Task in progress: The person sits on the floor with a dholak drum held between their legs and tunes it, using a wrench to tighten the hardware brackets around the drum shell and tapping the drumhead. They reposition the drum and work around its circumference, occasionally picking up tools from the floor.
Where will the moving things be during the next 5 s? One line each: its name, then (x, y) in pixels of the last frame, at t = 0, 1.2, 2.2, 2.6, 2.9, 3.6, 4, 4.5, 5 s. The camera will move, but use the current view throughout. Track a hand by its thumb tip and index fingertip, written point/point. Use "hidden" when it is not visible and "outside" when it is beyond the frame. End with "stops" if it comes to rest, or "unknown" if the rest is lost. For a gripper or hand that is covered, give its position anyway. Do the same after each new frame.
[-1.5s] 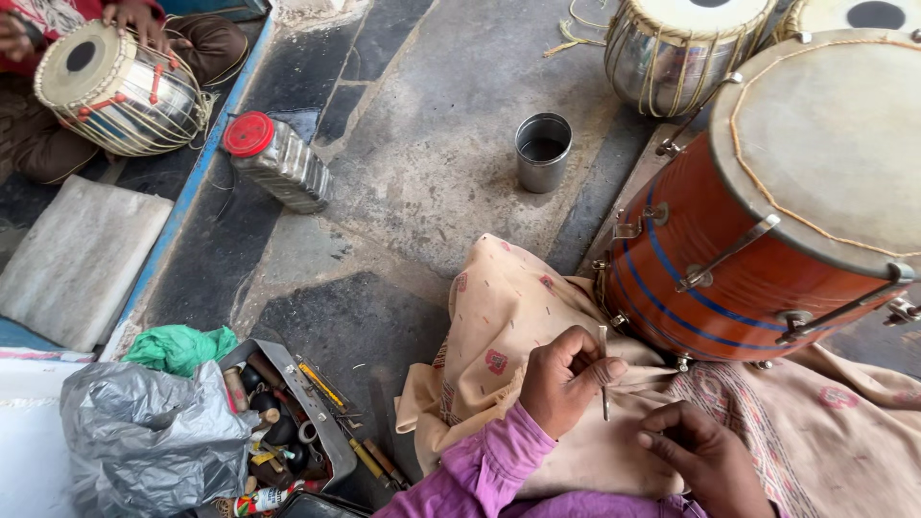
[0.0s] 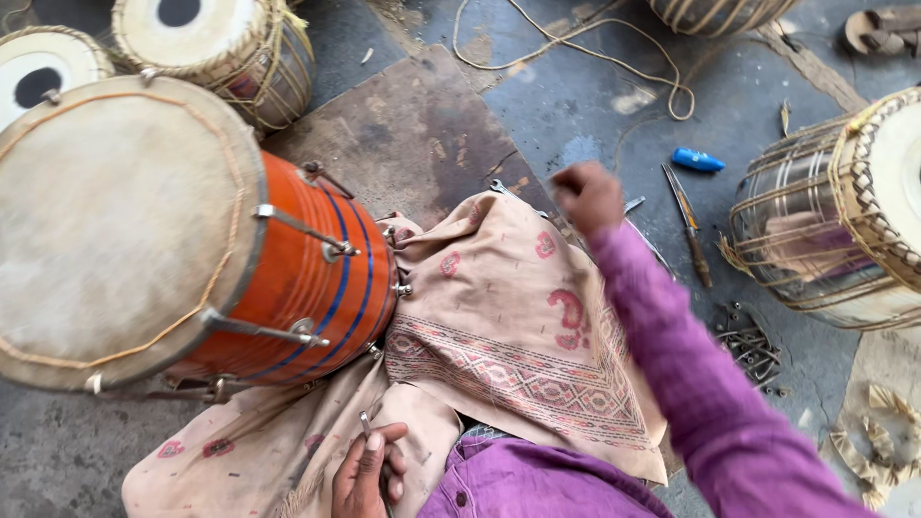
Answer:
orange dholak drum: (194, 245) (194, 245) (176, 238) (222, 182) (171, 248) (175, 236) (175, 235) (170, 237) (161, 239)
metal hook bolt: (368, 432) (380, 389) (542, 190) (547, 196) stops
left hand: (375, 435)/(402, 431) (411, 400)/(401, 388) (103, 358)/(7, 314) (125, 200)/(58, 164) (18, 371)/outside outside outside outside outside
right hand: (555, 185)/(551, 173) (437, 398)/(410, 376) (527, 183)/(532, 171) (394, 166)/(382, 122) (374, 291)/(352, 256) (345, 284)/(351, 264) (362, 258)/(372, 248) (404, 232)/(379, 229) (390, 219)/(374, 225)

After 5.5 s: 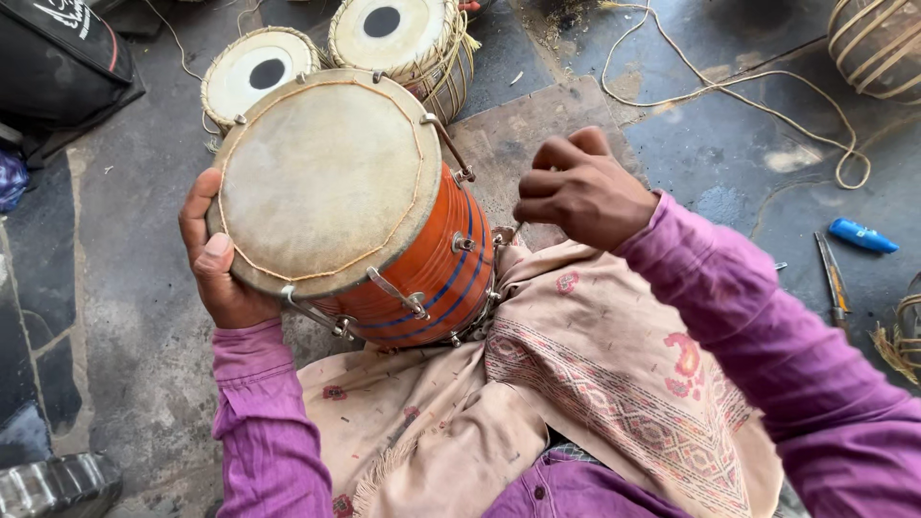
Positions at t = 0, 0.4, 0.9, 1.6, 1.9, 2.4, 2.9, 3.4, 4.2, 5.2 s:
orange dholak drum: (350, 206) (352, 209) (360, 209) (342, 205) (325, 224) (324, 222) (331, 217) (334, 210) (342, 207) (363, 195)
metal hook bolt: (518, 227) (538, 198) (454, 213) (438, 228) (406, 248) (398, 253) (416, 250) (441, 250) (452, 240) hidden
small metal nut: (719, 247) (719, 247) (719, 247) (719, 247) (719, 247) (723, 243) (532, 265) (473, 262) (472, 255) (478, 244)
left hand: (224, 244)/(213, 176) (220, 245)/(207, 178) (226, 243)/(211, 180) (422, 241)/(414, 198) (403, 239)/(406, 207) (404, 241)/(403, 211) (430, 233)/(414, 204) (435, 217)/(422, 199) (436, 214)/(423, 195) (438, 213)/(419, 190)
right hand: (541, 214)/(529, 217) (511, 229)/(521, 210) (456, 237)/(453, 219) (462, 242)/(451, 226) (502, 237)/(496, 209) (711, 235)/(713, 225) (544, 270)/(543, 254) (474, 277)/(480, 250) (475, 265)/(481, 237) (486, 257)/(490, 230)

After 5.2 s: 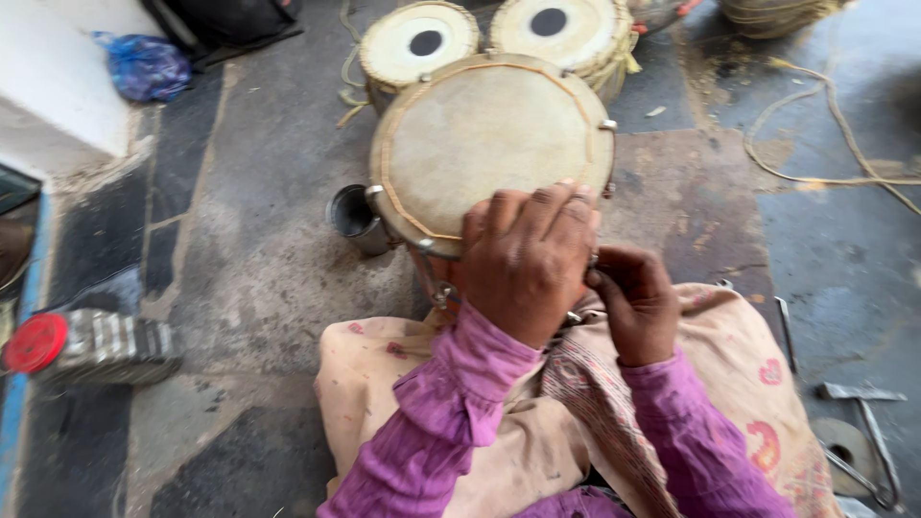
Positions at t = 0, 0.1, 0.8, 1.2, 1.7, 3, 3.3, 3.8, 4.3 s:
small metal nut: (593, 262) (594, 262) (603, 261) (606, 254) (590, 269) (656, 381) (653, 384) (649, 388) (648, 380)
left hand: (593, 219)/(584, 192) (593, 219)/(586, 192) (590, 219)/(587, 191) (589, 218)/(586, 190) (589, 219)/(585, 191) outside/(132, 465) outside/(74, 492) outside (426, 389)/(407, 355)
right hand: (592, 276)/(606, 252) (588, 278)/(604, 253) (611, 260)/(615, 241) (606, 256)/(616, 236) (587, 283)/(595, 258) (653, 390)/(656, 378) (650, 392)/(649, 377) (648, 395)/(650, 379) (641, 387)/(648, 374)

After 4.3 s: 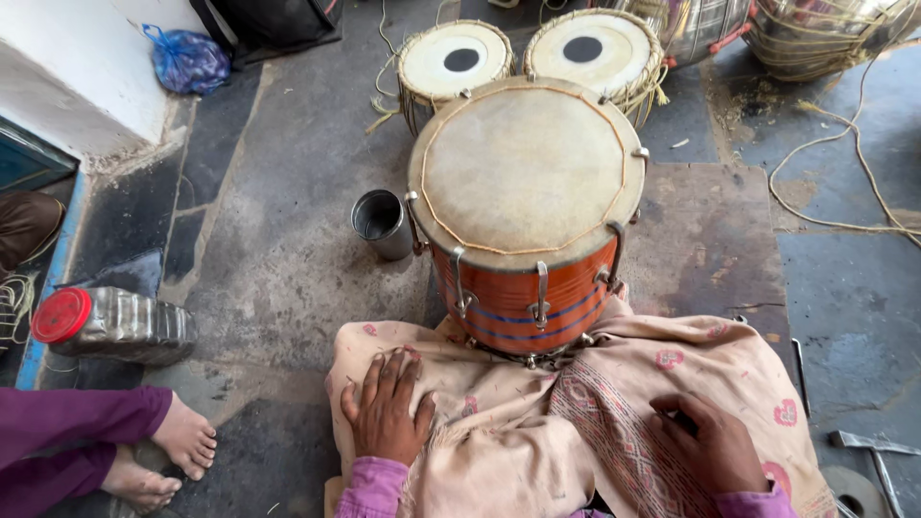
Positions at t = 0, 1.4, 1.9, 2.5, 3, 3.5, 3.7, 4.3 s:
small shiny metal nut: hidden hidden (513, 430) (624, 394) (707, 366) (775, 342) (803, 333) (630, 293)
small shiny metal nut: hidden hidden hidden (602, 415) (712, 383) (836, 345) stops
left hand: (434, 399)/(418, 363) (3, 493)/(14, 459) (501, 435)/(514, 405) (589, 376)/(627, 390) (604, 369)/(644, 383) (600, 440)/(610, 422) (564, 383)/(568, 358) (603, 259)/(617, 224)
right hand: (650, 417)/(658, 405) (656, 421)/(658, 405) (753, 371)/(757, 356) (798, 343)/(799, 326) (672, 392)/(657, 375) (817, 370)/(840, 357) (793, 344)/(800, 332) (600, 309)/(623, 274)

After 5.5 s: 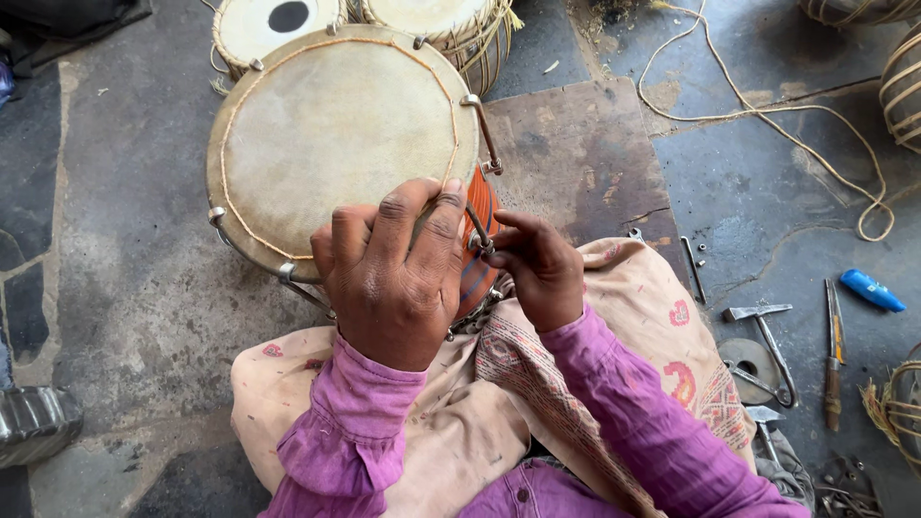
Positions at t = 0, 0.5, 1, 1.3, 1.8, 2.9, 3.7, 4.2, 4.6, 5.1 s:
left hand: (458, 226)/(456, 187) (462, 224)/(454, 187) (456, 219)/(451, 186) (454, 218)/(450, 189) (453, 200)/(439, 193) (521, 246)/(479, 214) (505, 228)/(485, 213) stops
right hand: (500, 259)/(502, 219) (496, 255)/(521, 196) (591, 148)/(633, 106) (573, 156)/(620, 108) (484, 260)/(504, 222) (486, 256)/(501, 230) (482, 258)/(496, 227) (481, 258)/(505, 223) (493, 258)/(497, 233) (485, 261)/(500, 232)

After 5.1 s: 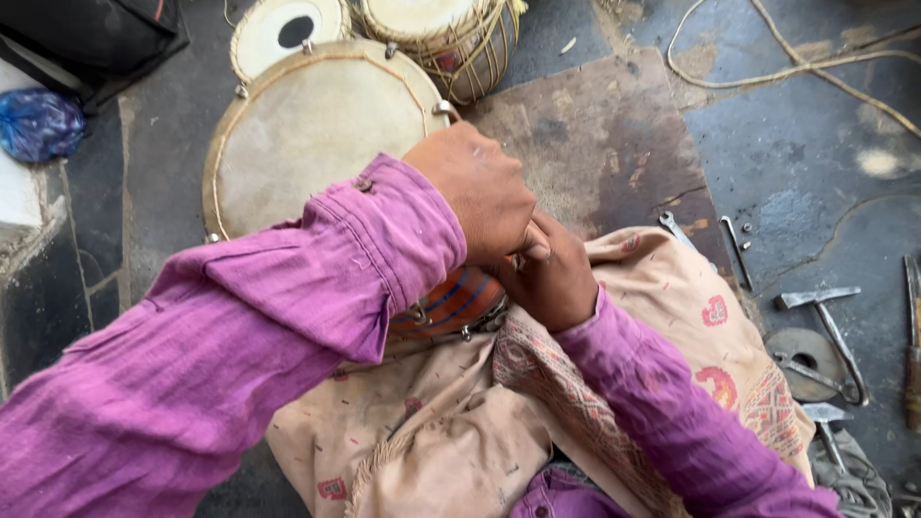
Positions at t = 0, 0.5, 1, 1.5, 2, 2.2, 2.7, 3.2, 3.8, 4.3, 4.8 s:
orange dholak drum: (345, 180) (345, 176) (301, 213) (236, 227) (282, 193) (213, 202) (322, 171) (370, 164) (254, 229) (184, 244) (136, 258)
metal hook bolt: (737, 252) (737, 252) (737, 252) (737, 252) (737, 252) (737, 252) (737, 252) (750, 258) (607, 221) (479, 234) (466, 232)
left hand: (503, 233)/(484, 221) (515, 233)/(484, 215) (341, 337)/(234, 192) (183, 158)/(167, 85) (239, 234)/(204, 159) (279, 182)/(211, 129) (360, 268)/(302, 231) (419, 229)/(355, 228) (423, 242)/(354, 216) (421, 243)/(353, 210) (404, 248)/(352, 207)
right hand: (484, 267)/(496, 238) (486, 253)/(489, 231) (560, 277)/(559, 263) (448, 288)/(472, 205) (506, 154)/(510, 94) (541, 161)/(541, 131) (743, 230)/(749, 215) (740, 260)/(760, 239) (578, 258)/(597, 235) (488, 254)/(497, 237) (474, 256)/(480, 238)

